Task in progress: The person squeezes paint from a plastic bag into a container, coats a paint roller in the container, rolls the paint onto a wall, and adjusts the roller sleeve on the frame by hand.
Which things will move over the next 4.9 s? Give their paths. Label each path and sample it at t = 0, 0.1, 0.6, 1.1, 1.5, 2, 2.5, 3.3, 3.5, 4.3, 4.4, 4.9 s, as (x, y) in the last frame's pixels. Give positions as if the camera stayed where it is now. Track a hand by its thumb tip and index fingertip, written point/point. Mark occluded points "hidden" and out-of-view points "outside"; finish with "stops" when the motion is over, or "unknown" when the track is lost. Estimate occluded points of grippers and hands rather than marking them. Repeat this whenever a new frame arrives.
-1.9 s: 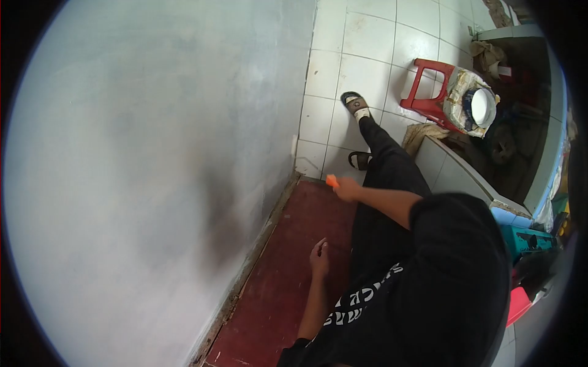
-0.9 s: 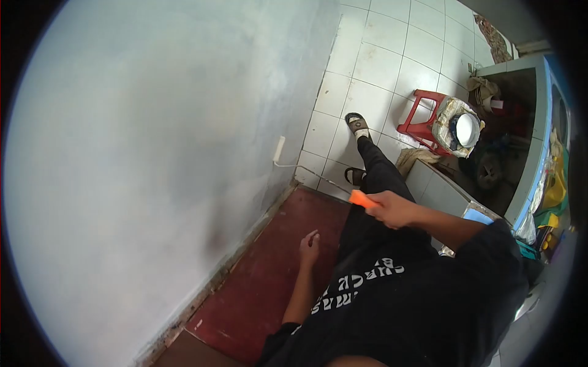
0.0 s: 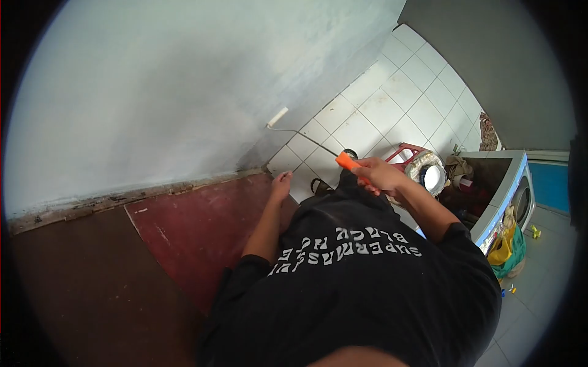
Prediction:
paint roller with orange handle: (310, 139) (317, 137) (327, 133) (334, 130) (370, 138) (365, 73) outside hidden hidden hidden hidden hidden
left hand: (290, 172)/(290, 173) (291, 167)/(292, 169) (300, 146)/(306, 146) (302, 151)/(307, 151) (342, 140)/(344, 141) (349, 61)/(368, 55) outside unknown
right hand: (359, 170)/(359, 178) (381, 176)/(377, 183) (399, 174)/(389, 178) (406, 156)/(398, 163) (456, 170)/(446, 157) (454, 159)/(438, 135) (433, 117)/(420, 95) (425, 18)/(402, 9) outside unknown

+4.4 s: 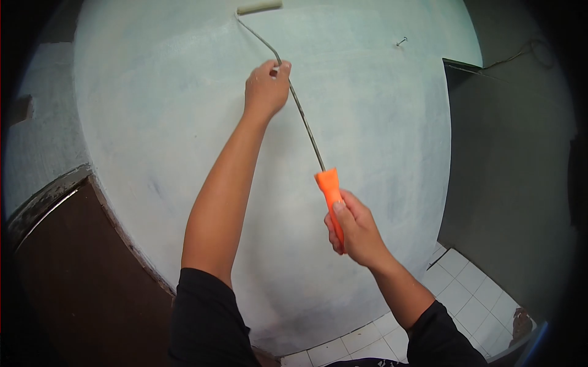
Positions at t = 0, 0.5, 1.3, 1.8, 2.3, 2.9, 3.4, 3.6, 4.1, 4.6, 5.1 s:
paint roller with orange handle: (292, 90) (299, 141) (325, 221) (371, 216) (412, 196) (411, 199) (400, 215) (394, 211) (408, 167) (412, 148) (414, 209)
left hand: (287, 66)/(281, 70) (299, 118)/(291, 121) (327, 215)/(327, 209) (376, 210)/(377, 203) (417, 191)/(417, 188) (415, 197)/(415, 188) (411, 208)/(407, 200) (406, 204)/(400, 194) (423, 166)/(415, 156) (420, 152)/(413, 141) (423, 205)/(417, 194)
right hand: (337, 205)/(324, 196) (330, 258)/(325, 241) (343, 302)/(343, 291) (374, 297)/(379, 284) (417, 266)/(420, 256) (417, 261)/(417, 255) (421, 266)/(417, 259) (415, 263)/(412, 259) (433, 232)/(430, 230) (438, 222)/(435, 213) (432, 263)/(427, 264)

